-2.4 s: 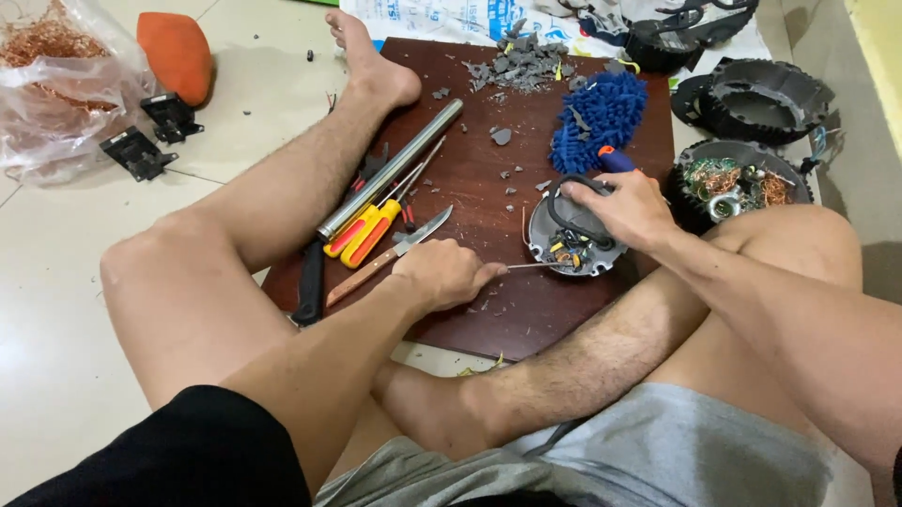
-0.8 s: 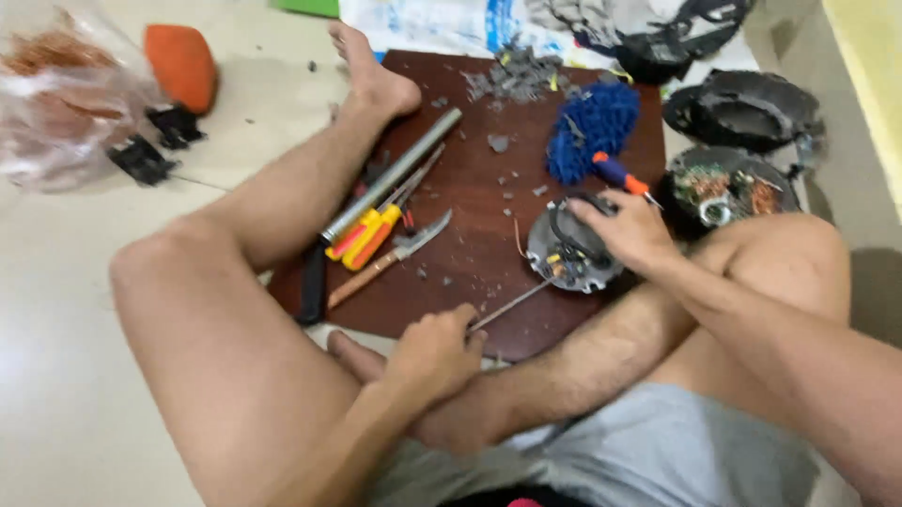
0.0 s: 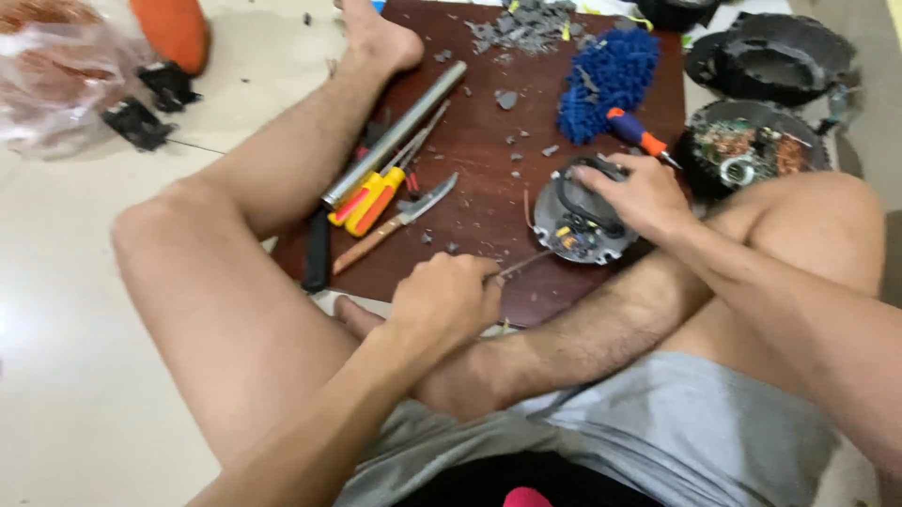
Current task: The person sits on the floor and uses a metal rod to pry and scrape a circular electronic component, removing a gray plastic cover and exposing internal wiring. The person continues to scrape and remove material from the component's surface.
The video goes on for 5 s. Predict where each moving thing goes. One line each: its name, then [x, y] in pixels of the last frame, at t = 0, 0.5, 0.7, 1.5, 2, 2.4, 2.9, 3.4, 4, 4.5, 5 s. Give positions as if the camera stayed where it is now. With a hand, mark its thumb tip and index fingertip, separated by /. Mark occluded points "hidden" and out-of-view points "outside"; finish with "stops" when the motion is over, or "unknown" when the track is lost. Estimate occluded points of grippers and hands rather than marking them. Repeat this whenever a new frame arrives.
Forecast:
round gray electronic motor housing with black cable: [584, 218] [596, 233] [595, 213] [597, 219] [594, 219] [595, 215] [596, 219] [600, 213] [602, 217] [603, 204] [598, 209]
thin metal rod tool: [513, 268] [570, 253] [562, 230] [523, 252] [532, 264] [528, 255] [549, 256] [539, 246] [539, 249] [535, 255] [533, 261]
left hand: [488, 287]/[494, 286] [566, 285]/[560, 299] [537, 261]/[537, 272] [505, 247]/[485, 262] [517, 266]/[479, 292] [501, 256]/[475, 280] [518, 265]/[513, 271] [521, 242]/[486, 257] [521, 247]/[493, 263] [522, 284]/[506, 273] [518, 280]/[517, 276]
right hand: [575, 176]/[592, 175] [584, 191]/[601, 199] [585, 169]/[606, 168] [576, 177]/[594, 183] [579, 180]/[596, 193] [575, 176]/[592, 185] [581, 177]/[610, 189] [583, 173]/[599, 181] [587, 175]/[602, 182] [612, 153]/[635, 154] [587, 185]/[603, 164]

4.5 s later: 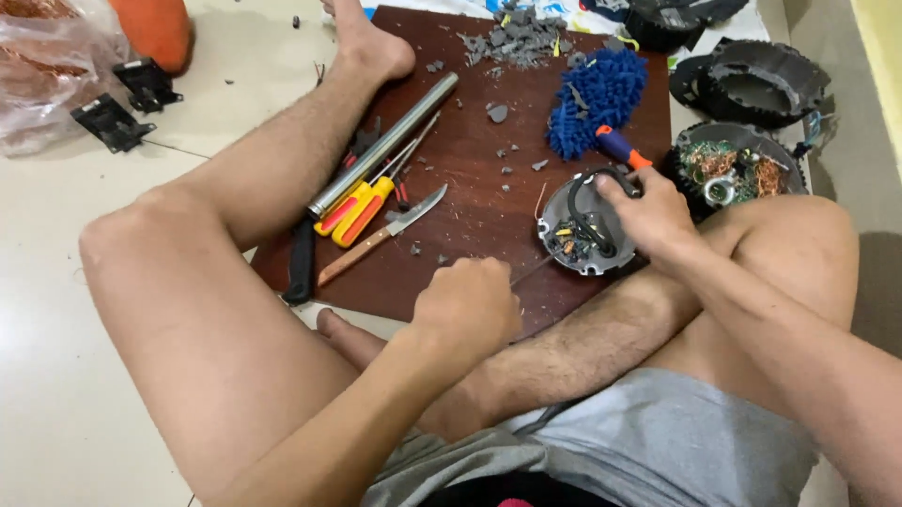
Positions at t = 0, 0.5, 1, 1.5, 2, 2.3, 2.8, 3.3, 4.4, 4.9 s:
round gray electronic motor housing with black cable: [588, 225] [584, 231] [575, 235] [585, 237] [576, 237] [577, 240] [570, 221] [578, 232] [574, 237] [561, 233]
thin metal rod tool: [521, 276] [520, 283] [530, 289] [515, 268] [537, 249] [547, 239] [562, 247] [577, 255] [589, 265] [568, 284]
left hand: [508, 305]/[492, 293] [504, 303]/[503, 296] [517, 314]/[518, 304] [507, 295]/[509, 276] [523, 274]/[534, 262] [518, 279]/[528, 261] [570, 264]/[574, 274] [582, 286]/[576, 266] [609, 277]/[608, 302] [571, 302]/[566, 317]
right hand: [598, 177]/[620, 179] [573, 207]/[589, 187] [558, 187]/[578, 173] [581, 207]/[600, 183] [568, 228]/[588, 195] [570, 231]/[591, 200] [587, 222]/[592, 198] [583, 171]/[575, 169] [570, 179]/[583, 190] [583, 173]/[588, 187]

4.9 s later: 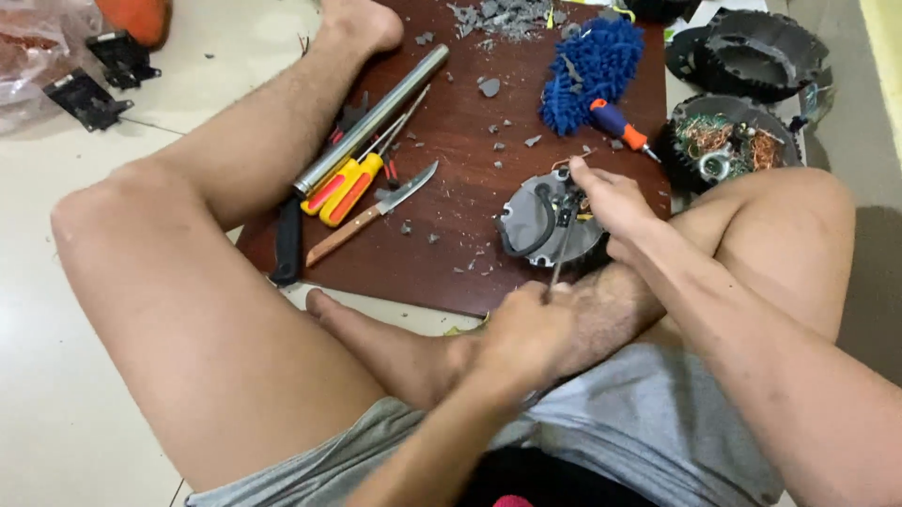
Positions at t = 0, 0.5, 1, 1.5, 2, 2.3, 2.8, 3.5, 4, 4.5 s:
thin metal rod tool: [557, 270] [541, 245] [540, 252] [540, 255] [532, 249] [537, 248] [553, 239] [574, 225] [618, 243] [473, 236]
left hand: [559, 288]/[554, 303] [527, 261]/[540, 254] [539, 281]/[546, 267] [523, 282]/[537, 261] [513, 264]/[526, 252] [522, 260]/[527, 249] [573, 278]/[558, 279] [554, 243]/[543, 263] [638, 287]/[608, 257] [467, 277]/[459, 259]
right hand: [573, 158]/[579, 173] [575, 152]/[597, 188] [567, 211]/[562, 173] [580, 207]/[584, 186] [583, 157]/[597, 188] [587, 168]/[602, 193] [580, 174]/[594, 198] [598, 161]/[614, 191] [615, 163]/[623, 195] [573, 172]/[590, 183]

